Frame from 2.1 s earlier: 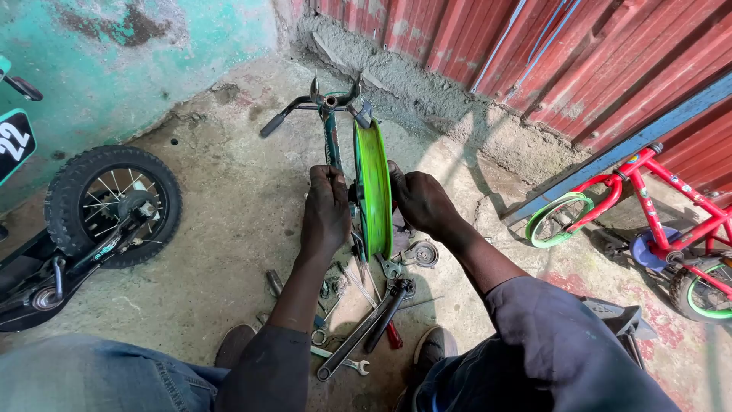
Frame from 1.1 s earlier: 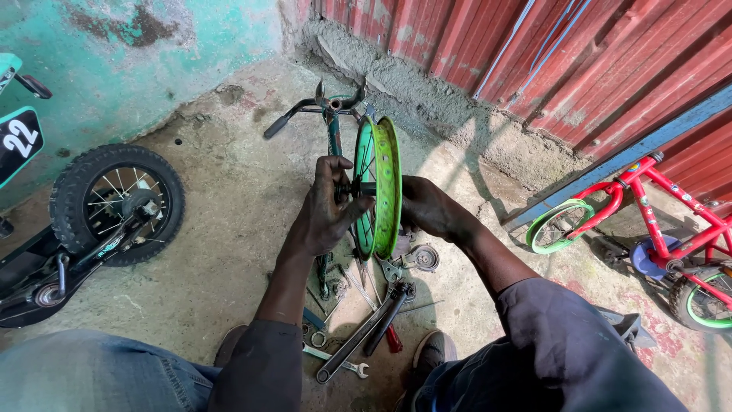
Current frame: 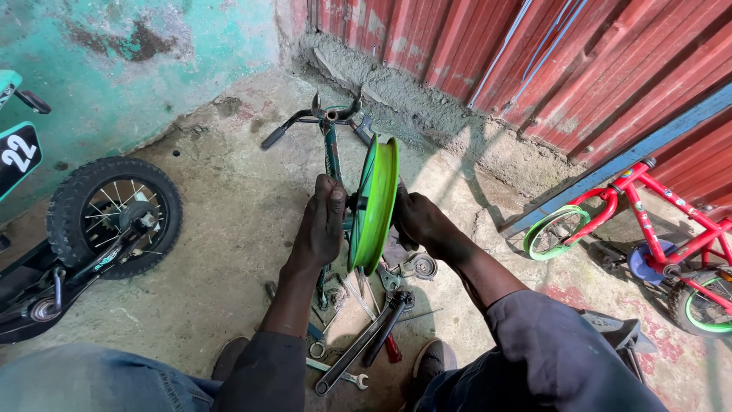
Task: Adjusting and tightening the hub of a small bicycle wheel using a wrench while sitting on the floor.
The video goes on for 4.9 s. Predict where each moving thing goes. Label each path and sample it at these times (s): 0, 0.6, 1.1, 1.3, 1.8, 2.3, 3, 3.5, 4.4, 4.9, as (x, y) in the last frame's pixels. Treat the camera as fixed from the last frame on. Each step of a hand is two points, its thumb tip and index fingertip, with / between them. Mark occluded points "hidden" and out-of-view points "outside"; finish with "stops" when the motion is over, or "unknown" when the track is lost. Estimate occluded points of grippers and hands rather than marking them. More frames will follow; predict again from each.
small green spoked wheel without tire: (373, 204) (377, 203) (372, 205) (374, 199) (392, 209) (378, 197) (371, 193) (368, 200) (358, 193) (334, 183)
left hand: (334, 184)/(345, 197) (337, 187)/(349, 189) (341, 203)/(349, 198) (342, 202)/(345, 198) (368, 222)/(365, 211) (361, 210)/(372, 226) (341, 202)/(347, 187) (338, 196)/(343, 194) (344, 192)/(355, 213) (337, 190)/(349, 210)
right hand: (395, 183)/(398, 232) (397, 181)/(402, 231) (391, 183)/(398, 225) (423, 151)/(392, 193) (394, 175)/(402, 188) (378, 192)/(393, 182) (396, 168)/(401, 174) (409, 177)/(413, 182) (411, 170)/(408, 181) (420, 293)/(445, 333)

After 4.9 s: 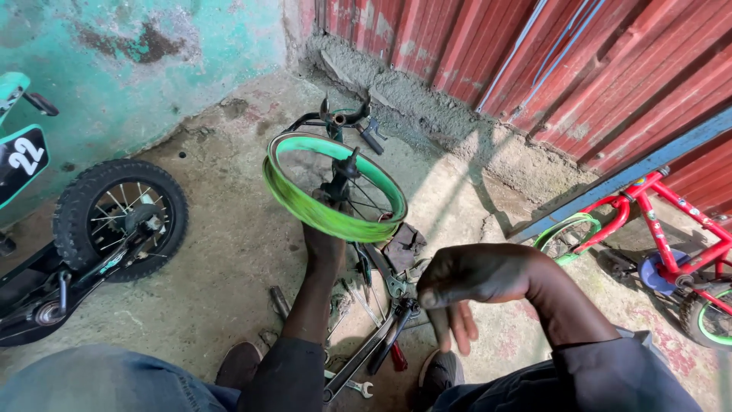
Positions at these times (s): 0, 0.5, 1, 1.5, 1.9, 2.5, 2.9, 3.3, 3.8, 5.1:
small green spoked wheel without tire: (336, 188) (361, 201) (346, 194) (366, 204) (376, 204) (378, 206) (383, 227) (389, 219) (376, 165) (365, 177)
left hand: (339, 195)/(351, 215) (326, 228)/(335, 243) (336, 208)/(340, 226) (346, 206)/(344, 220) (373, 220)/(363, 220) (371, 218)/(348, 205) (353, 208)/(354, 237) (359, 208)/(367, 231) (329, 172)/(331, 180) (336, 171)/(335, 192)
right hand: (424, 301)/(449, 342) (437, 174)/(433, 183) (427, 235)/(430, 256) (390, 219)/(391, 174) (395, 222)/(389, 186) (391, 212)/(393, 197) (392, 232)/(396, 226) (403, 202)/(406, 210) (391, 153)/(388, 165) (384, 164)/(380, 176)

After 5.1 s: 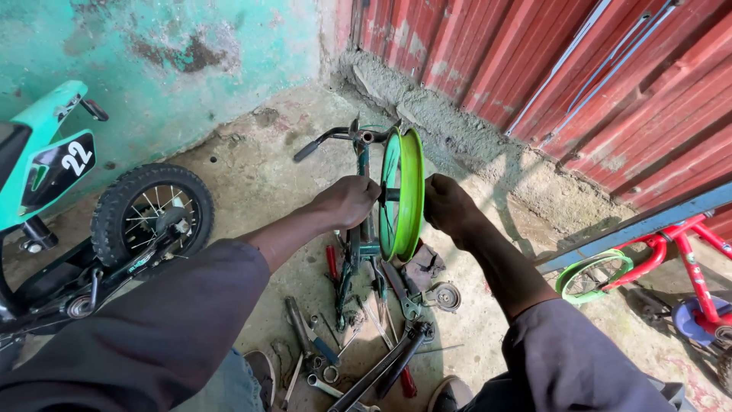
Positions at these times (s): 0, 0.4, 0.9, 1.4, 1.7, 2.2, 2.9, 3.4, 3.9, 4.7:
small green spoked wheel without tire: (401, 195) (398, 198) (399, 190) (404, 190) (402, 189) (400, 184) (396, 184) (402, 194) (395, 199) (395, 208)
left hand: (373, 187)/(370, 208) (373, 192)/(361, 212) (368, 194)/(368, 187) (375, 175)/(371, 198) (376, 178)/(378, 193) (371, 182)/(374, 186) (371, 186)/(372, 183) (374, 179)/(374, 203) (373, 198)/(375, 201) (375, 222)/(366, 203)
right hand: (421, 184)/(416, 195) (416, 184)/(414, 198) (421, 187)/(420, 187) (424, 186)/(420, 190) (420, 183)/(420, 188) (423, 185)/(419, 183) (420, 189)/(421, 187) (419, 186)/(418, 212) (418, 194)/(417, 213) (409, 207)/(412, 218)

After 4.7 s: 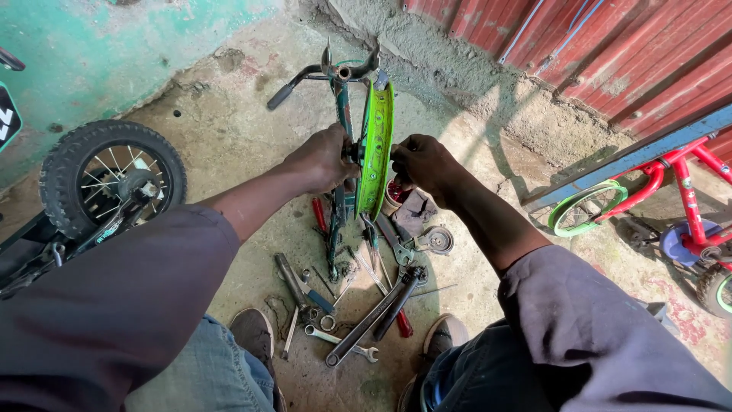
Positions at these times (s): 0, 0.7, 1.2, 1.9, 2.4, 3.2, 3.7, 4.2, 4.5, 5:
small green spoked wheel without tire: (375, 151) (362, 151) (371, 129) (389, 136) (380, 144) (393, 100) (375, 121) (360, 119) (366, 121) (363, 129)
left hand: (355, 168)/(343, 148) (348, 160)/(354, 154) (355, 124)/(346, 109) (351, 120)/(354, 109) (356, 126)/(352, 125) (377, 142)/(353, 84) (370, 132)/(348, 138) (359, 138)/(358, 141) (373, 152)/(358, 131) (367, 162)/(346, 153)
right hand: (390, 149)/(395, 161) (392, 141)/(393, 148) (391, 121)/(397, 135) (402, 128)/(402, 149) (395, 122)/(393, 144) (383, 162)/(421, 96) (388, 136)/(402, 113) (398, 120)/(403, 128) (405, 100)/(402, 157) (392, 130)/(401, 134)

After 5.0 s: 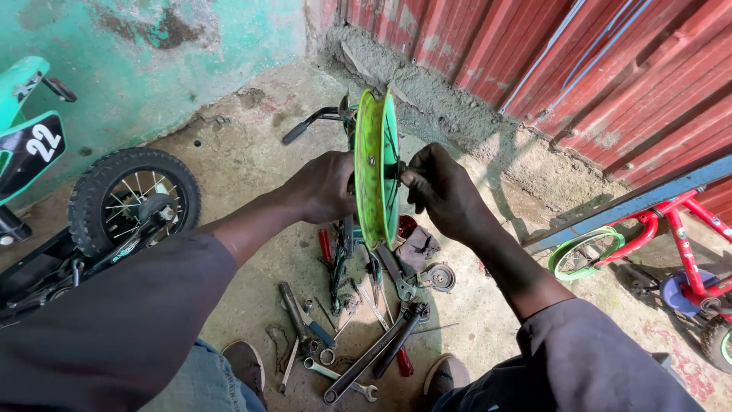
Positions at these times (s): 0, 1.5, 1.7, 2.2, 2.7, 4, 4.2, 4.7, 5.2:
small green spoked wheel without tire: (376, 171) (365, 175) (367, 179) (367, 177) (374, 170) (374, 171) (382, 175) (418, 160) (414, 158)
left hand: (379, 200)/(359, 191) (341, 189)/(337, 193) (344, 191)/(338, 191) (349, 198)/(349, 194) (348, 184)/(348, 193) (355, 178)/(352, 190) (366, 188)/(359, 200) (371, 163)/(381, 152) (372, 157)/(372, 150)
right hand: (403, 173)/(411, 176) (397, 171)/(399, 195) (393, 174)/(397, 207) (395, 170)/(397, 186) (403, 173)/(405, 181) (406, 166)/(404, 184) (417, 163)/(411, 197) (437, 156)/(424, 174) (437, 158)/(427, 176)

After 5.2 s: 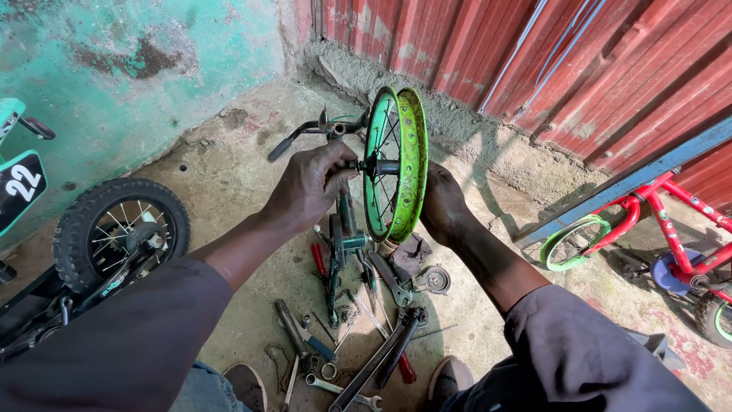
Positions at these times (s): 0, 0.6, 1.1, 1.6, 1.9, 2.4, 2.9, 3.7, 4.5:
small green spoked wheel without tire: (395, 167) (389, 171) (377, 177) (365, 185) (365, 185) (357, 187) (359, 190) stops
left hand: (353, 170)/(353, 163) (351, 174)/(356, 160) (349, 187)/(348, 172) (350, 196)/(346, 193) (351, 203)/(346, 199) (360, 200)/(350, 199) (352, 204)/(335, 202) (343, 196)/(332, 211) (340, 212)/(339, 206)
right hand: (418, 166)/(410, 183) (414, 161)/(406, 185) (410, 160)/(402, 188) (405, 166)/(398, 195) (398, 172)/(395, 198) (383, 181)/(385, 209) (383, 192)/(388, 214) (383, 205)/(390, 212) (385, 180)/(391, 217)

